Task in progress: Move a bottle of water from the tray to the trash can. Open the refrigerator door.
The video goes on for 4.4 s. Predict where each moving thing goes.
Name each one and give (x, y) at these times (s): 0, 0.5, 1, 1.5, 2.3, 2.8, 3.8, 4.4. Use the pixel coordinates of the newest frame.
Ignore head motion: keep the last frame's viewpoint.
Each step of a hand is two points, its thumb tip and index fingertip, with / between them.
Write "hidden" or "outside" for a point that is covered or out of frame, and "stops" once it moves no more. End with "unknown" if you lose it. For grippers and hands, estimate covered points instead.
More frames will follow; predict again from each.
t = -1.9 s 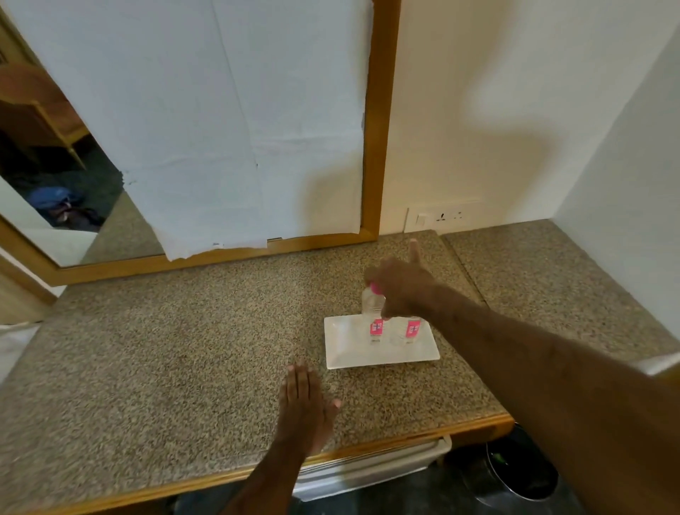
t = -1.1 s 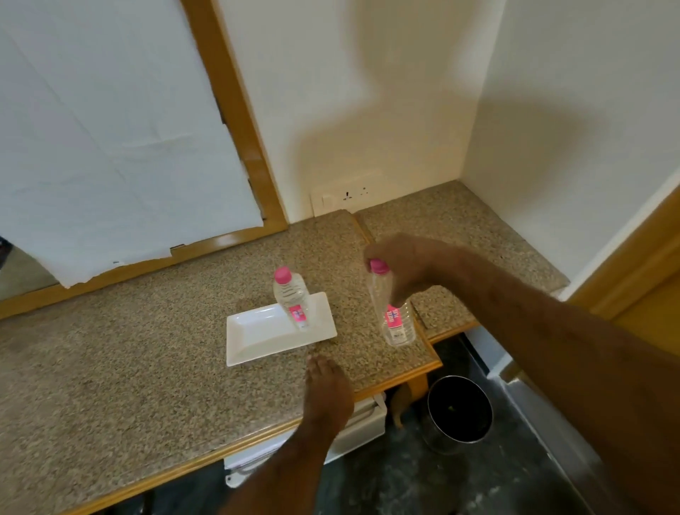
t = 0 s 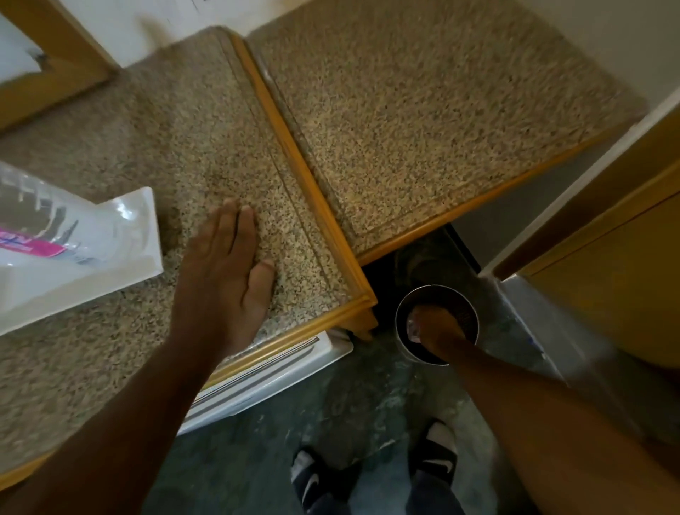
clear water bottle with pink cap: (413, 330) (414, 321) (415, 313) stops
white mini refrigerator door: (268, 382) (268, 382) (268, 382) (268, 382) (256, 386) (252, 390) (257, 427) (300, 455)
left hand: (265, 260)/(246, 210) (257, 262)/(240, 214) (205, 469)/(202, 422) (171, 446)/(156, 420) (181, 447)/(168, 420) (180, 446)/(164, 419) (216, 514)/(198, 486) outside

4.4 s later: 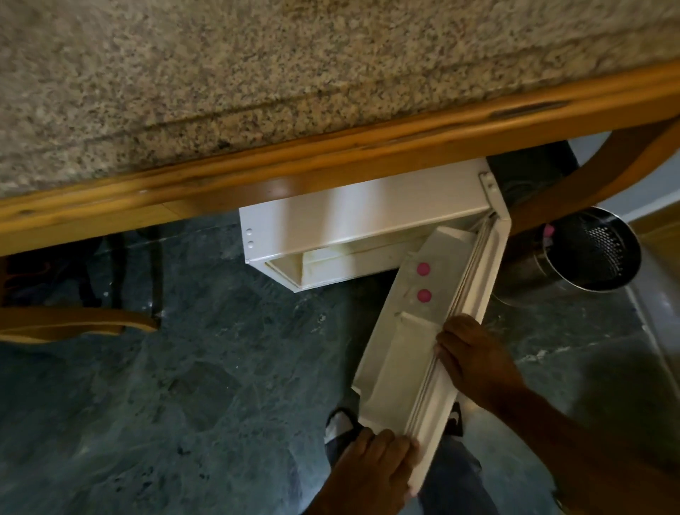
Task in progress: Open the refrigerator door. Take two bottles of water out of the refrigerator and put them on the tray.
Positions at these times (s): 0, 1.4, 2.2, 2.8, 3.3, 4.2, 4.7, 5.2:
white mini refrigerator door: (438, 334) (532, 361) (532, 361) (532, 361) (526, 375) (384, 265) (432, 291) (432, 291)
clear water bottle with pink cap: (423, 273) (423, 273) (541, 284) outside outside (544, 265) hidden hidden
clear water bottle with pink cap: (423, 298) (423, 298) (489, 311) outside (629, 395) (496, 294) (559, 296) hidden
left hand: (409, 495)/(410, 457) (430, 295)/(445, 285) (460, 298)/(471, 286) outside (587, 277)/(590, 259) (446, 257)/(443, 238) (456, 235)/(470, 199) unknown
right hand: (440, 354)/(442, 345) (434, 335)/(455, 325) (469, 315)/(486, 305) outside (581, 391)/(596, 373) (482, 297)/(486, 279) (525, 272)/(521, 239) unknown

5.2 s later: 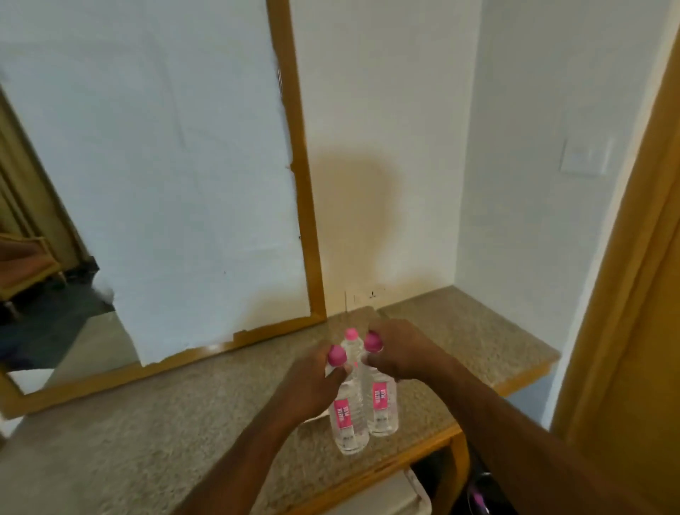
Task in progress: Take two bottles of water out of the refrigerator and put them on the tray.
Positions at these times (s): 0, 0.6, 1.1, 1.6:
clear water bottle with pink cap: (345, 406) (300, 339) (309, 362) (312, 366)
clear water bottle with pink cap: (379, 390) (325, 334) (334, 358) (334, 362)
left hand: (350, 362)/(345, 359) (309, 315)/(305, 308) (313, 345)/(310, 337) (316, 350)/(312, 341)
right hand: (366, 357)/(375, 353) (316, 315)/(322, 307) (324, 341)/(328, 328) (326, 348)/(330, 336)

